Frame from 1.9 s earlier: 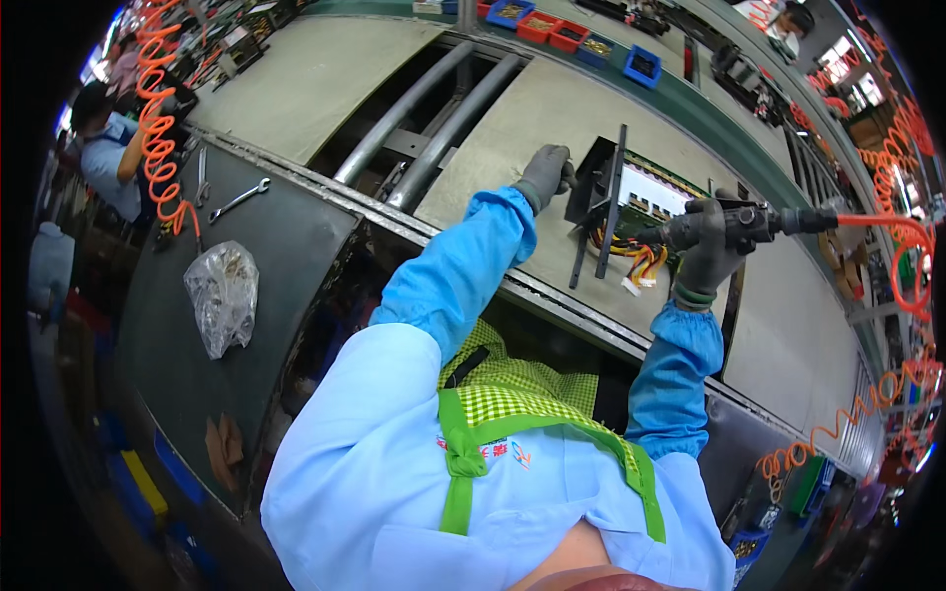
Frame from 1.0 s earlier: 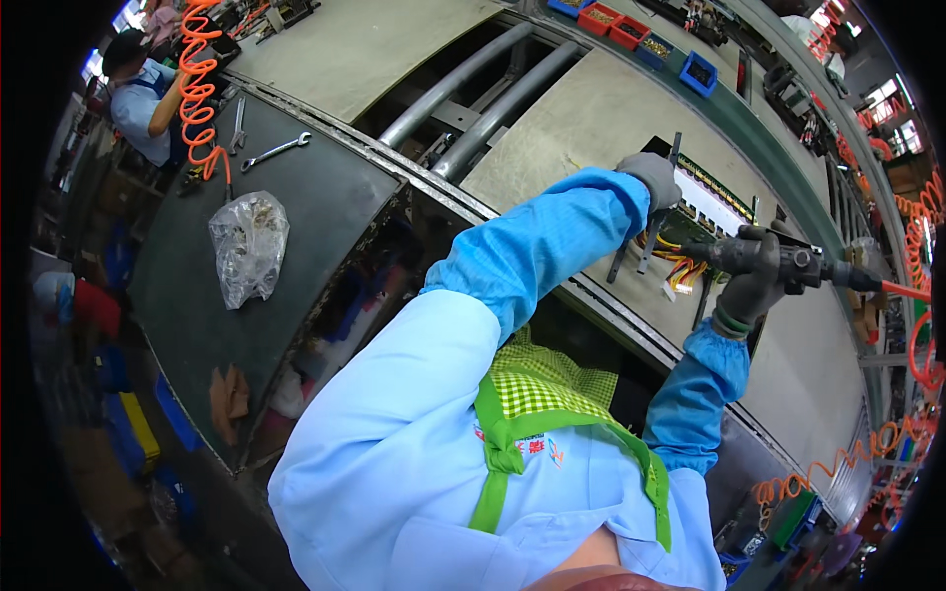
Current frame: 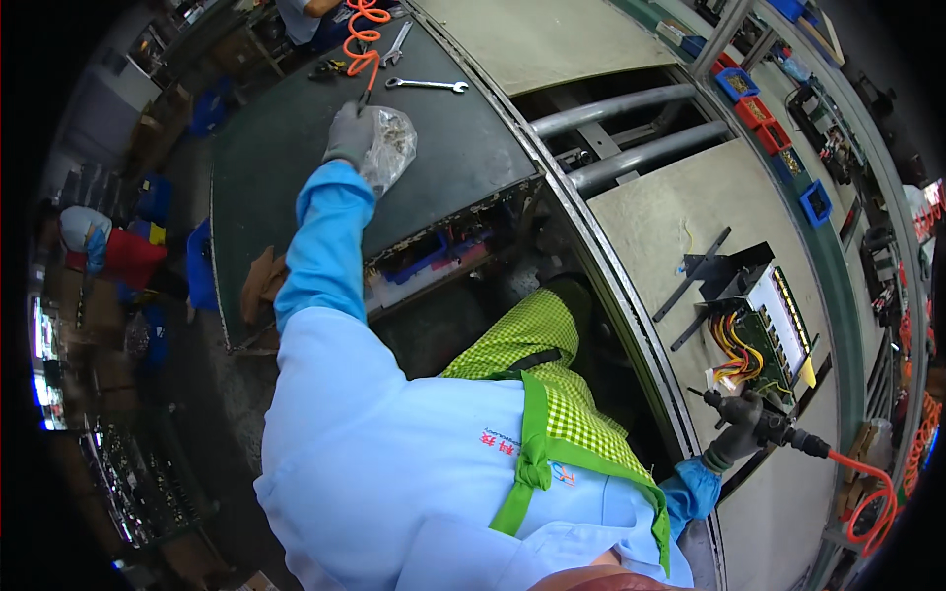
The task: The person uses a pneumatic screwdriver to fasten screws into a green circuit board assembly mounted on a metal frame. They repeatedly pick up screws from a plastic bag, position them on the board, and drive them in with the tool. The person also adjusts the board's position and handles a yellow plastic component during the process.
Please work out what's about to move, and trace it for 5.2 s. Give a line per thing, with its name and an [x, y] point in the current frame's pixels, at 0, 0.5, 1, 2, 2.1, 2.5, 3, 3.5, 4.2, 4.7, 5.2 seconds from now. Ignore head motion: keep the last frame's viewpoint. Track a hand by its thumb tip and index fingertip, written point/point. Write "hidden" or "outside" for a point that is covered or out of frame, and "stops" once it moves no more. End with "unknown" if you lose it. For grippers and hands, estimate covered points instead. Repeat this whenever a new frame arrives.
black pneumatic screwdriver: [761, 421] [759, 424] [755, 424] [745, 421] [743, 428] [857, 483] [874, 397] [877, 380] [879, 362] [878, 364] [878, 410]
clear plastic bag of brass parts: [384, 148] [373, 141] [389, 121] [420, 124] stops
left hand: [371, 105]/[362, 100] [407, 136]/[393, 133] [450, 84]/[443, 78] [735, 272]/[746, 249] [758, 333]/[773, 313] [797, 388]/[814, 348] [789, 390]/[808, 357] [789, 382]/[807, 355] [789, 384]/[802, 354] [798, 363]/[800, 355] [802, 363]/[801, 357]
right hand: [754, 402]/[764, 394] [753, 397]/[765, 396] [753, 402]/[755, 400] [720, 394]/[742, 386] [723, 403]/[743, 398] [848, 439]/[867, 444] [869, 368]/[879, 372] [866, 353]/[874, 356] [869, 342]/[871, 342] [873, 342]/[872, 347] [871, 379]/[880, 383]

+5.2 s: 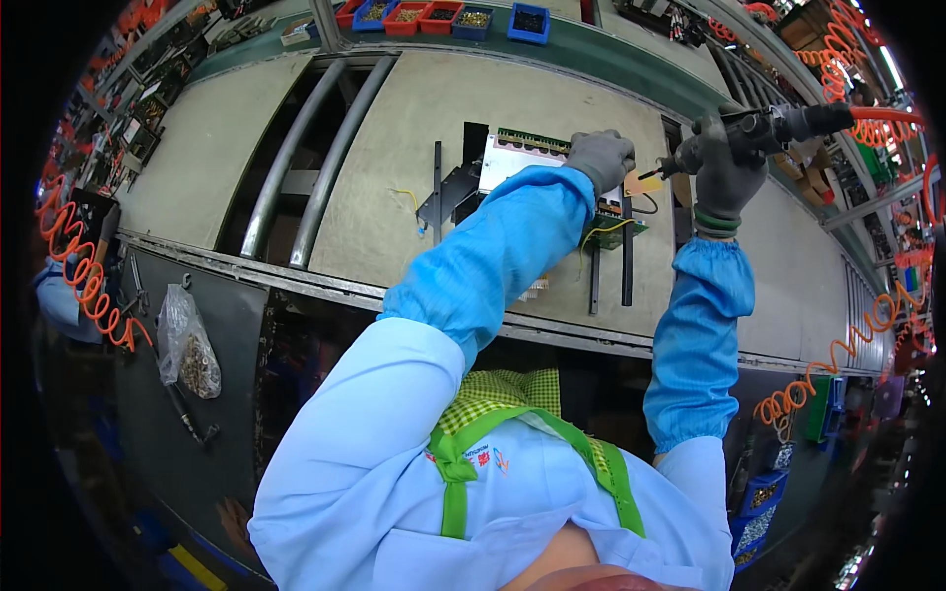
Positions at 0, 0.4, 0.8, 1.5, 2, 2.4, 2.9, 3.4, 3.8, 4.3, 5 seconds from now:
black pneumatic screwdriver: [751, 137] [745, 155] [730, 141] [725, 128] [717, 115] [727, 119] [659, 293] [610, 288] [424, 240] [473, 262] [619, 292]
long black bar: [628, 229] [628, 229] [628, 229] [628, 229] [628, 229] [628, 229] [640, 241] [580, 200] [404, 191] [428, 227] [417, 216]
yellow plastic piece with wire: [643, 183] [643, 183] [643, 183] [643, 183] [643, 183] [643, 183] [660, 197] [585, 125] [432, 177] [427, 171] [404, 202]
left hand: [632, 165]/[627, 159] [634, 168]/[628, 159] [630, 149]/[623, 144] [617, 105]/[625, 102] [628, 203]/[628, 189] [627, 200]/[627, 187] [632, 201]/[628, 194] [553, 161]/[551, 148] [417, 193]/[411, 188] [434, 194]/[439, 200] [388, 197]/[397, 201]
right hand: [707, 119]/[724, 109] [705, 136]/[721, 127] [687, 131]/[697, 121] [688, 122]/[699, 113] [681, 111]/[691, 111] [688, 116]/[706, 106] [645, 307]/[633, 279] [582, 332]/[568, 275] [408, 288]/[419, 266] [446, 284]/[452, 275] [581, 310]/[595, 263]

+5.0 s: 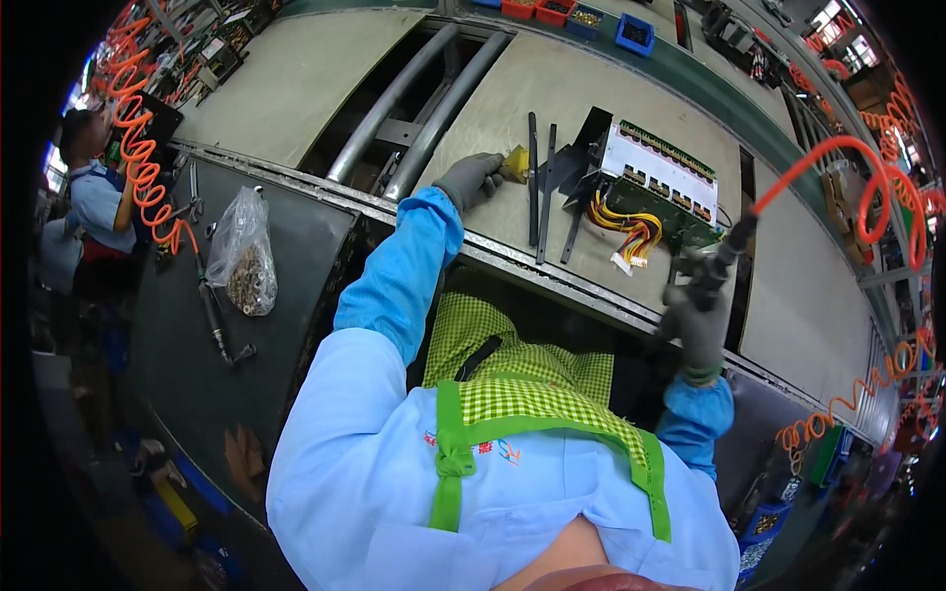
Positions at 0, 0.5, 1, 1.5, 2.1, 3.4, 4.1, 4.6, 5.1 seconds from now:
black pneumatic screwdriver: [707, 281] [703, 287] [705, 302] stops
long black bar: [547, 194] [547, 194] [550, 194] [536, 191] [203, 346] hidden [210, 363] stops
long black bar: [532, 179] [532, 179] [532, 179] [531, 188] [196, 340] hidden [210, 378] stops
left hand: [497, 157]/[504, 163] [504, 174]/[509, 179] [560, 214]/[528, 207] [534, 217]/[521, 216] [230, 341]/[240, 331] [215, 207]/[210, 200] [505, 155]/[510, 137] [502, 152]/[509, 147] [499, 164]/[500, 155]
right hand: [672, 290]/[689, 253] [704, 272]/[726, 265] [713, 287]/[736, 286] [709, 284]/[729, 280] [717, 279]/[726, 279] [716, 284]/[721, 281] [705, 282]/[733, 282] [705, 279]/[732, 279] [718, 288]/[723, 286]

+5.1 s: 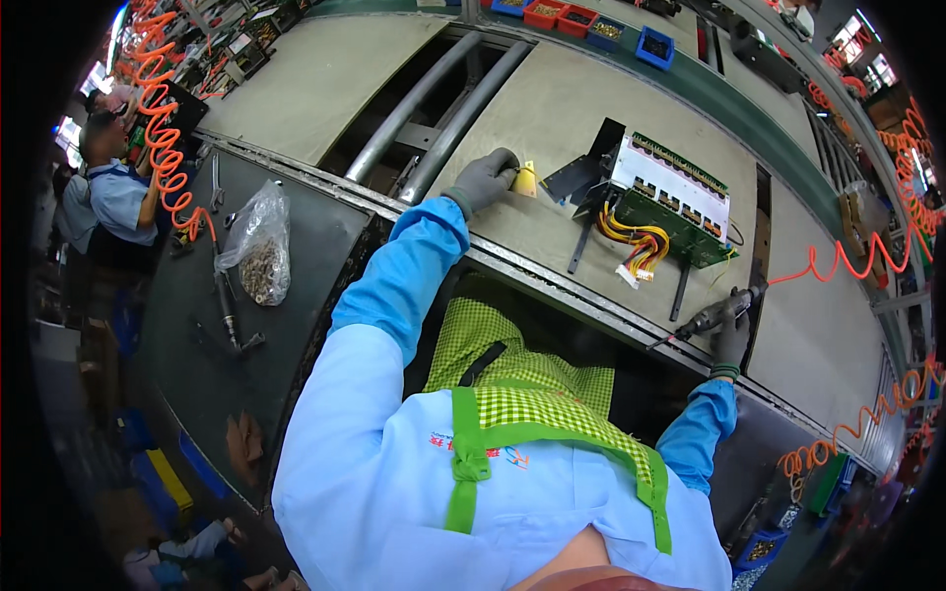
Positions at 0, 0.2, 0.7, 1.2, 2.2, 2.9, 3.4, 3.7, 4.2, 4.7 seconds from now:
yellow plastic piece with wire: [525, 182] [521, 191] [498, 183] [373, 199] [210, 370] [211, 377] stops
small black rectangular sheet: [569, 179] [569, 179] [569, 179] [569, 179] [569, 179] [569, 179] [569, 179] [582, 174] [450, 182] [316, 236]
left hand: [512, 173]/[514, 164] [510, 183]/[514, 168] [483, 187]/[489, 181] [358, 214]/[356, 211] [192, 379]/[196, 386] [190, 285]/[180, 292] [536, 202]/[528, 172] [575, 193]/[564, 167] [455, 192]/[451, 179] [315, 242]/[299, 231]
right hand: [727, 307]/[733, 306] [732, 316]/[733, 315] [746, 328]/[758, 333] [652, 294]/[674, 261] [596, 277]/[602, 244] [592, 295]/[596, 270] [577, 280]/[580, 273] stops

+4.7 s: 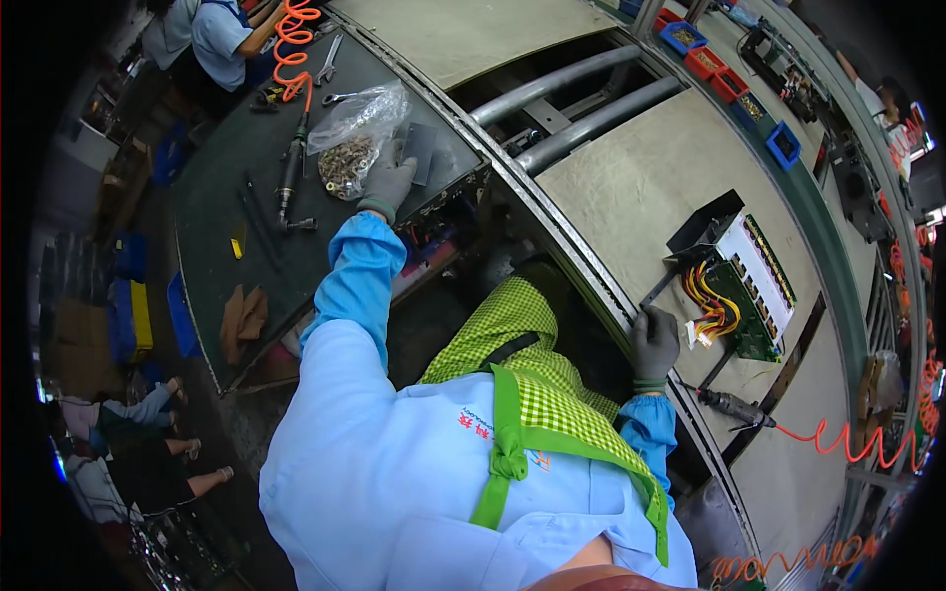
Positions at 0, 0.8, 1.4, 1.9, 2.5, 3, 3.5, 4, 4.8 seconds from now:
black pneumatic screwdriver: [732, 406] [732, 406] [732, 406] [721, 402] [788, 433] [846, 284] [848, 283] [848, 283] [844, 259]
clear plastic bag of brass parts: [358, 140] [363, 128] [378, 122] stops
left hand: [414, 159]/[401, 141] [381, 168]/[368, 144] [517, 186]/[516, 156] [721, 333]/[728, 320] [736, 277]/[749, 261] [725, 292]/[747, 264] [724, 297]/[744, 267] [724, 298]/[744, 268] [734, 274]/[738, 267]
right hand: [644, 317]/[648, 311] [645, 320]/[649, 316] [693, 409]/[703, 402] [745, 392]/[760, 417] [797, 417]/[830, 419] [838, 257]/[887, 276] [838, 252]/[887, 270] [833, 255]/[884, 265] [819, 239]/[842, 237]

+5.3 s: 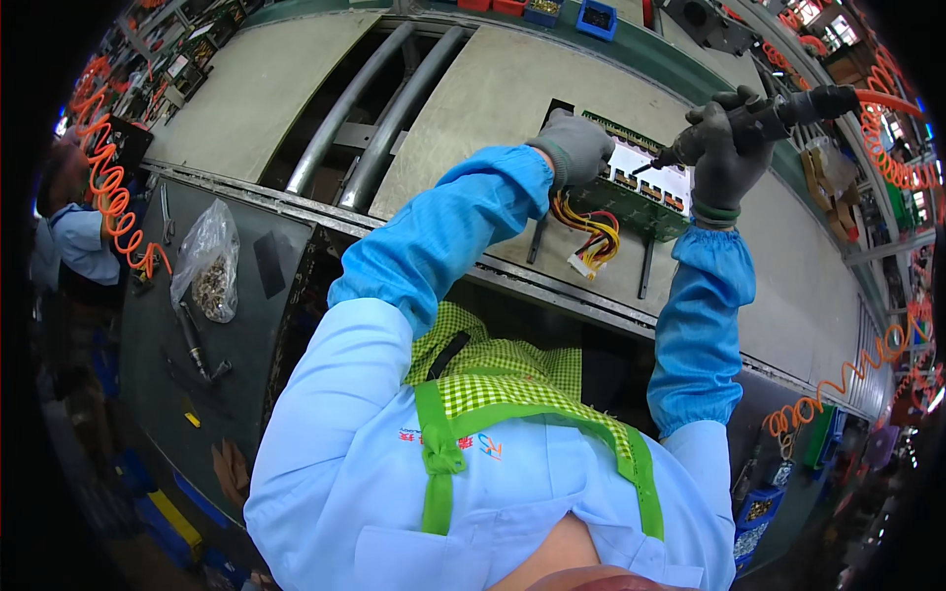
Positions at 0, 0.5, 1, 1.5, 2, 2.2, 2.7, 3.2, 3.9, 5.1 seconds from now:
black pneumatic screwdriver: [749, 126] [739, 138] [744, 138] [736, 131] [726, 121] [714, 101] [710, 116] [767, 132] [766, 171] [760, 142]
small brass strip: hidden hidden hidden hidden hidden [601, 81] hidden hidden [620, 111] hidden
left hand: [600, 163]/[597, 158] [611, 126]/[616, 123] [612, 148]/[609, 144] [612, 154]/[606, 148] [611, 144]/[602, 138] [603, 94]/[611, 95] [619, 141]/[620, 132] [621, 156]/[612, 141] [613, 98]/[623, 106] [636, 191]/[646, 186]
right hand: [711, 105]/[743, 87] [709, 119]/[738, 102] [715, 120]/[741, 104] [695, 122]/[713, 91] [698, 102]/[722, 88] [681, 92]/[701, 76] [677, 111]/[697, 99] [732, 113]/[757, 98] [740, 151]/[762, 135] [727, 125]/[746, 115]

